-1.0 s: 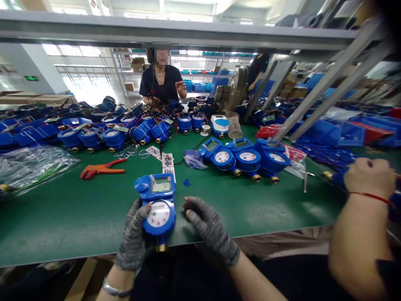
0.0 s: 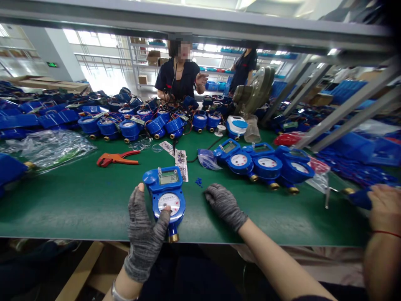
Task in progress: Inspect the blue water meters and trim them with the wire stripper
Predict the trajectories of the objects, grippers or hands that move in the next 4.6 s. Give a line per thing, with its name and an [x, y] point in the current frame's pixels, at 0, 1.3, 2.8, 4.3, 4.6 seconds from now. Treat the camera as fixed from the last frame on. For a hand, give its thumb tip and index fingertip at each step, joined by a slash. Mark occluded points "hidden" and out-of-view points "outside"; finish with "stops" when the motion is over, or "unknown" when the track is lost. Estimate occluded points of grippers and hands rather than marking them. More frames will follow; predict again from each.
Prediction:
blue water meter: [166, 194] [168, 193] [168, 194] [161, 186] [158, 188]
left hand: [167, 207]/[144, 187] [177, 221]/[180, 216] [177, 220]/[181, 217] [176, 208]/[174, 214] [172, 216]/[174, 213]
right hand: [208, 194]/[206, 196] [186, 200]/[181, 198] [211, 184]/[212, 185] [153, 196]/[147, 204] [154, 203]/[143, 206]

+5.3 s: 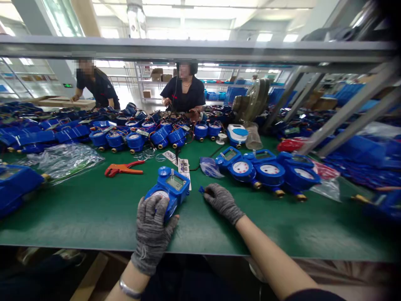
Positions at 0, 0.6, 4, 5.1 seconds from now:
blue water meter: [167, 192] [158, 189] [155, 191] [168, 194]
left hand: [172, 212]/[167, 200] [145, 197]/[147, 186] [157, 208]/[151, 196] [164, 212]/[162, 202]
right hand: [207, 195]/[206, 193] [190, 188]/[189, 187] [198, 187]/[201, 186] [186, 208]/[180, 199]

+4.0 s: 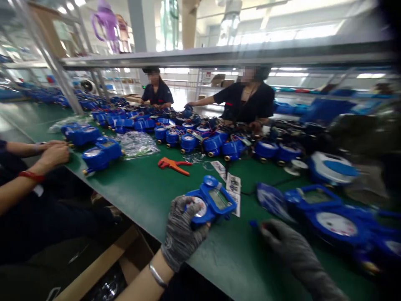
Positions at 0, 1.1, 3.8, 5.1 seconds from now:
blue water meter: [208, 203] [221, 207] [206, 208] [162, 177]
left hand: [205, 221]/[204, 206] [211, 229]/[213, 218] unknown
right hand: [257, 220]/[260, 221] [233, 236]/[227, 222] [193, 214]/[207, 195] [192, 158]/[193, 160]

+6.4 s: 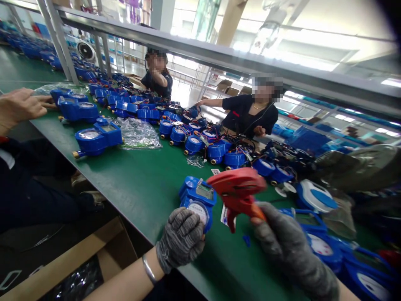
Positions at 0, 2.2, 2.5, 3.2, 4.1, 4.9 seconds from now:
blue water meter: [197, 205] [124, 160] stops
blue water meter: hidden [311, 255] [326, 271] [205, 235] stops
orange-red wire stripper: [239, 194] [180, 162] stops
right hand: [245, 221]/[241, 209] [332, 277]/[342, 269] outside/[340, 274] [260, 249]/[255, 242] [259, 252]/[255, 250] [249, 243]/[246, 242]

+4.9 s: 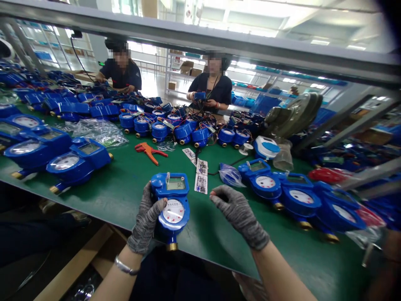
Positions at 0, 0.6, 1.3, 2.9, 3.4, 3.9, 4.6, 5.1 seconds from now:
blue water meter: [172, 202] [172, 202] [169, 204] [165, 194] [169, 197] [173, 201] [167, 191] [169, 189]
left hand: [166, 196]/[156, 180] [163, 197]/[155, 181] [163, 204]/[149, 192] [159, 203]/[152, 182] unknown
right hand: [213, 196]/[211, 196] [190, 200]/[187, 203] [225, 200]/[223, 198] [164, 202]/[166, 205] unknown

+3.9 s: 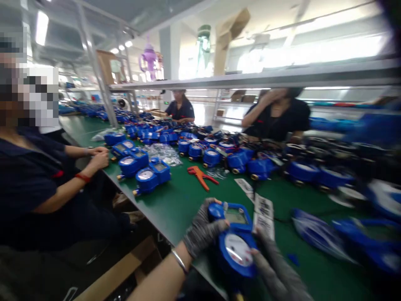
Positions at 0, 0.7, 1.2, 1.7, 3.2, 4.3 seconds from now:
blue water meter: [234, 238] [223, 225] [225, 222] [225, 221] [223, 218] [226, 226]
left hand: [233, 225]/[221, 203] [213, 236]/[220, 207] [220, 235]/[227, 207] [220, 233]/[227, 207] [220, 230]/[222, 204] [219, 241]/[228, 212]

